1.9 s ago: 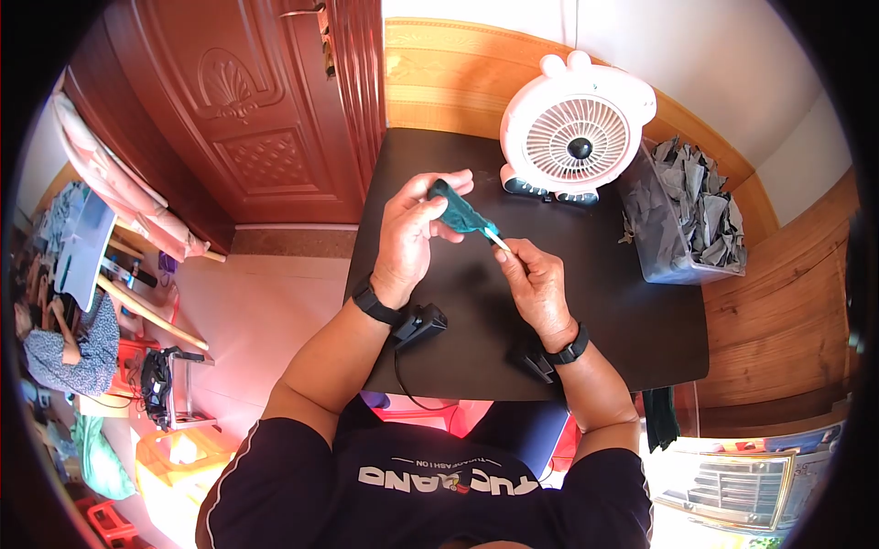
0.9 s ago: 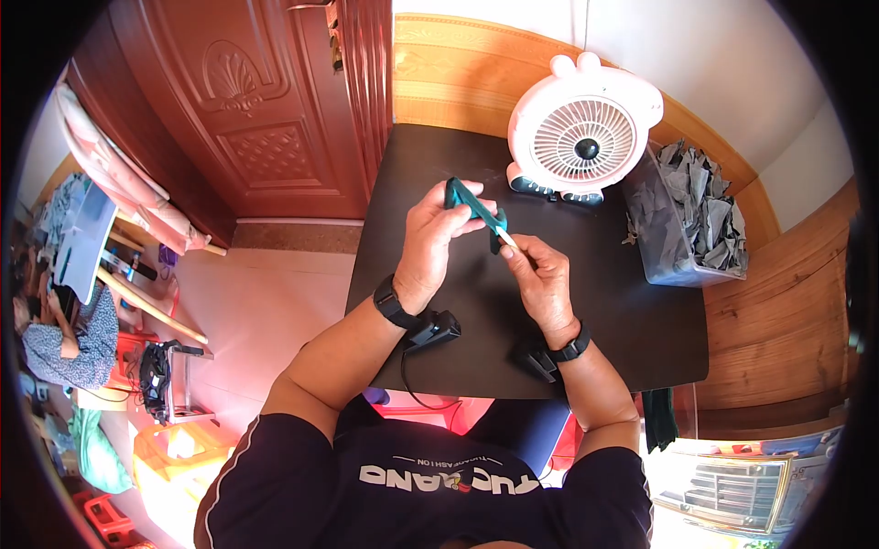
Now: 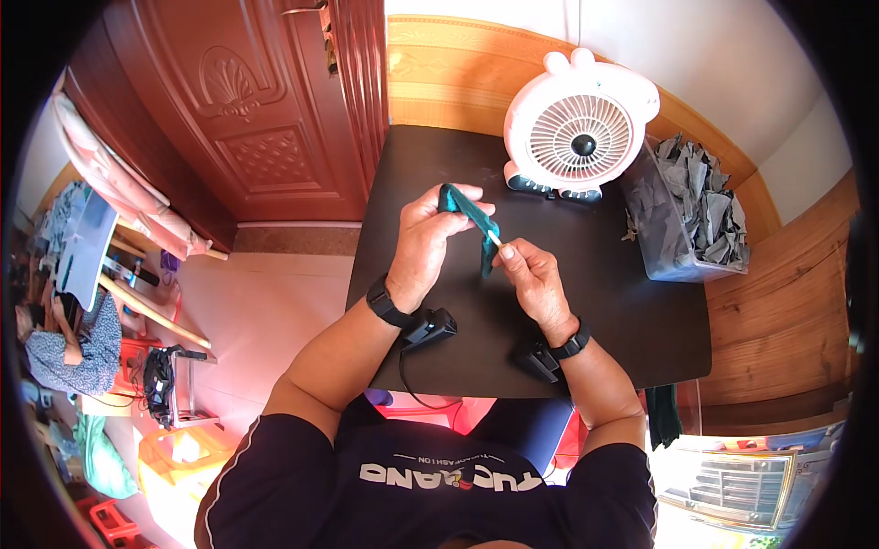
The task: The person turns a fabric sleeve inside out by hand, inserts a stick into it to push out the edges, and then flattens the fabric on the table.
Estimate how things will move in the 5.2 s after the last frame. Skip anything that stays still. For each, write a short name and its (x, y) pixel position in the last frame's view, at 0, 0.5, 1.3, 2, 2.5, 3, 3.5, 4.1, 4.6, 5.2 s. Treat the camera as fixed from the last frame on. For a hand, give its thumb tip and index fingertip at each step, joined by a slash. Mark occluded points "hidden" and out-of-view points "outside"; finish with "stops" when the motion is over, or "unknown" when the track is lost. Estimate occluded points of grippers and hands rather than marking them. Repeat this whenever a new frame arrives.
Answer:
dark green velvet fabric sleeve: (483, 224) (486, 225) (481, 222) (488, 230) (484, 230) (488, 233) (476, 254) (468, 243) (480, 252) (490, 236)
thin wooden stick: (494, 239) (500, 235) (498, 234) (501, 237) (505, 240) (507, 253) (498, 267) (488, 254) (497, 258) (508, 260)
left hand: (461, 213)/(478, 193) (459, 194)/(475, 183) (457, 192)/(477, 191) (482, 210)/(494, 204) (470, 205)/(477, 213) (449, 196)/(477, 199) (441, 203)/(460, 200) (439, 194)/(460, 184) (443, 194)/(460, 198) (454, 208)/(465, 207)

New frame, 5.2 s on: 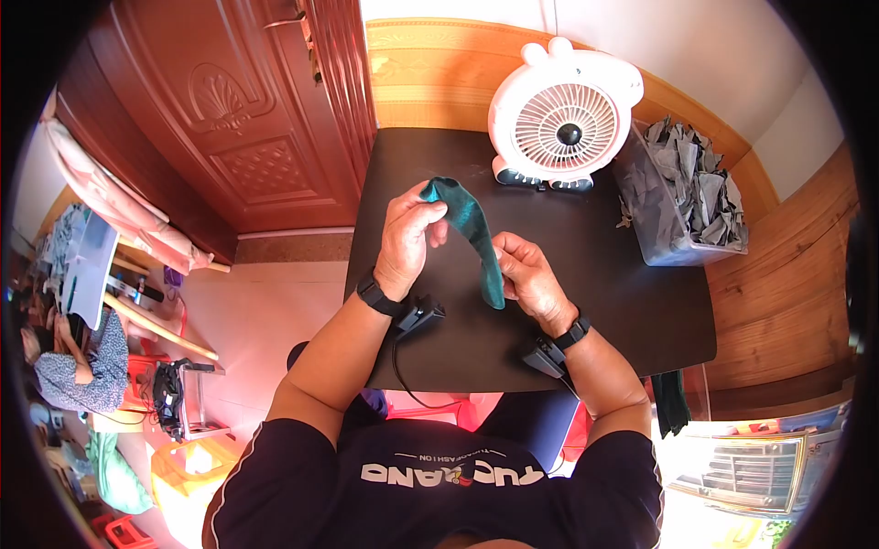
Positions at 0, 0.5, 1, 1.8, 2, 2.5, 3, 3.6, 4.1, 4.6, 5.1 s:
dark green velvet fabric sleeve: (475, 231) (460, 211) (459, 215) (468, 205) (469, 208) (464, 210) (462, 208) (465, 213) (464, 214) (459, 228) (456, 225)
thin wooden stick: (496, 254) (481, 240) (479, 235) (484, 234) (485, 235) (483, 236) (484, 231) (484, 235) (484, 237) stops
left hand: (438, 205)/(449, 204) (422, 200)/(419, 149) (433, 194)/(438, 175) (429, 187)/(434, 181) (442, 203)/(444, 198) (440, 204)/(445, 215) (444, 193)/(451, 216) (445, 203)/(450, 218) (445, 205)/(453, 221) (428, 203)/(452, 192) (420, 191)/(443, 180)

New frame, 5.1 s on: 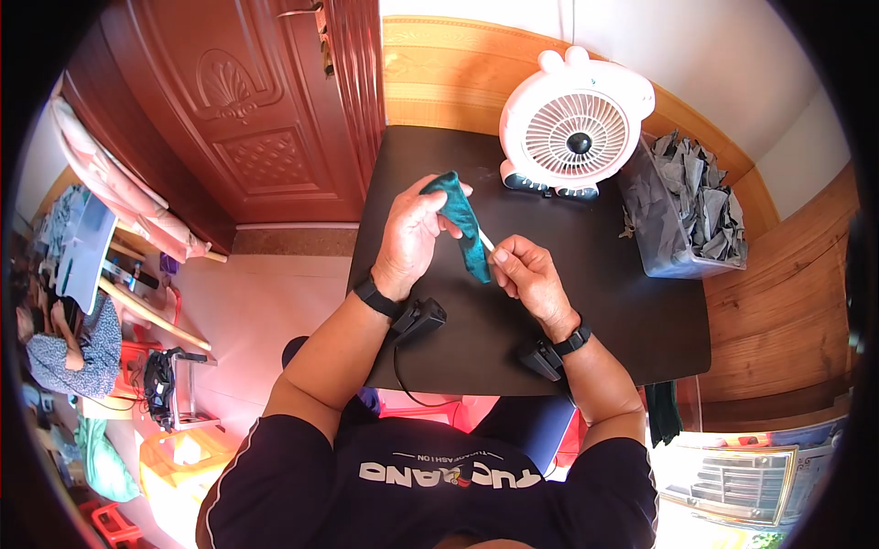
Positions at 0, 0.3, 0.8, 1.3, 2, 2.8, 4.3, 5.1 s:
dark green velvet fabric sleeve: (467, 226) (473, 221) (474, 228) (472, 222) (474, 234) (473, 231) (486, 200) (474, 228)
left hand: (433, 190)/(456, 181) (442, 187)/(469, 187) (462, 200)/(478, 198) (451, 197)/(467, 180) (455, 217)/(475, 203) (450, 219)/(470, 213) (506, 255)/(498, 249) (435, 188)/(472, 182)

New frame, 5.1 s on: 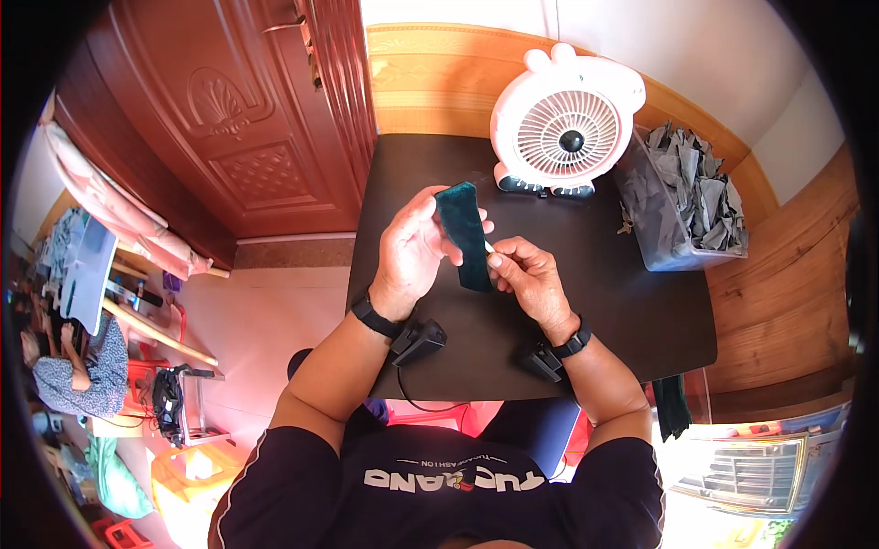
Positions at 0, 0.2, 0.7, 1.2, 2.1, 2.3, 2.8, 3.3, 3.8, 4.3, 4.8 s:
left hand: (425, 198)/(463, 190) (421, 196)/(457, 187) (451, 213)/(469, 201) (418, 192)/(447, 185) (427, 193)/(439, 197) (425, 194)/(434, 198) (423, 191)/(433, 197) (433, 200)/(436, 202) stops

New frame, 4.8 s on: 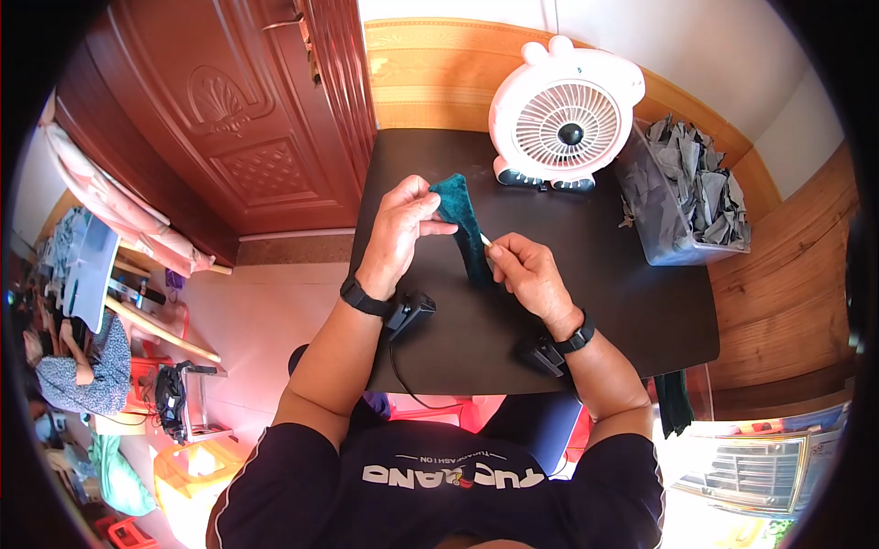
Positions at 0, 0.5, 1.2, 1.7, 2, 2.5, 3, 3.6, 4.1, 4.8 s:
left hand: (436, 191)/(433, 201) (428, 194)/(429, 198) (424, 202)/(428, 168) (425, 202)/(443, 190) (424, 203)/(442, 198) (418, 201)/(434, 191) (422, 209)/(441, 200) (431, 208)/(443, 176) (438, 217)/(461, 205) (429, 207)/(448, 193)
right hand: (493, 247)/(491, 260) (492, 250)/(490, 260) (492, 252)/(494, 253) (490, 251)/(489, 257) (483, 255)/(482, 263) (486, 252)/(488, 260) (483, 258)/(485, 264) (483, 258)/(482, 266) (483, 259)/(489, 259) (486, 255)/(475, 271)

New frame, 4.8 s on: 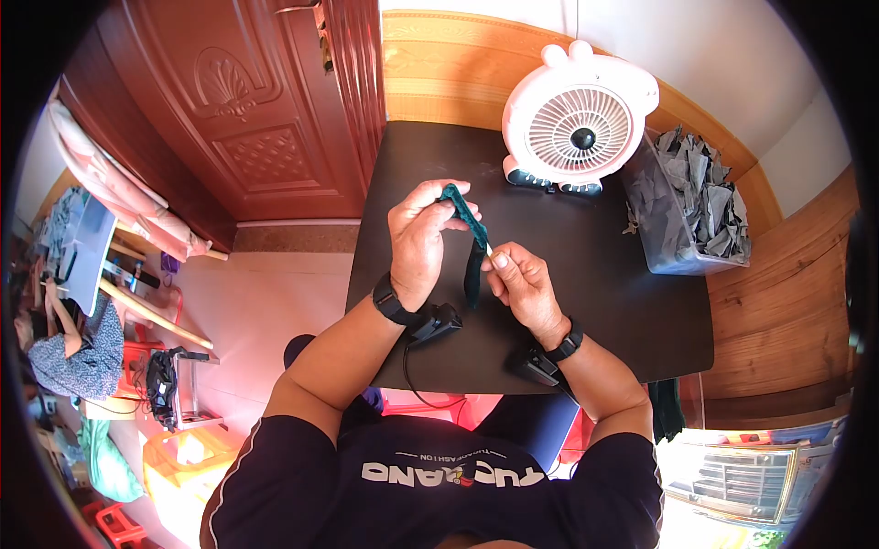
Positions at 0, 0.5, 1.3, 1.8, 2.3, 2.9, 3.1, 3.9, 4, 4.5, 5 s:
dark green velvet fabric sleeve: (478, 237) (477, 240) (481, 238) (482, 233) (490, 241) (485, 231) (487, 231) (453, 209) (436, 216) (509, 212) (462, 360)
thin wooden stick: (489, 251) (489, 253) (497, 247) (502, 242) (505, 249) (502, 241) (502, 241) (492, 237) (504, 247) (594, 258) (612, 317)
left hand: (444, 203)/(463, 190) (449, 212)/(465, 200) (451, 190)/(467, 196) (443, 184)/(454, 197) (466, 196)/(460, 223) (448, 190)/(460, 191) (452, 189)/(463, 193) (404, 179)/(417, 175) (402, 177)/(411, 175) (498, 217)/(503, 206) (407, 383)/(418, 363)
right hand: (497, 254)/(484, 269) (494, 255)/(487, 269) (504, 247)/(494, 266) (499, 251)/(500, 257) (500, 255)/(499, 262) (498, 252)/(503, 254) (497, 253)/(503, 256) (503, 250)/(509, 251) (513, 254)/(519, 252) (594, 264)/(602, 247) (530, 353)/(539, 326)

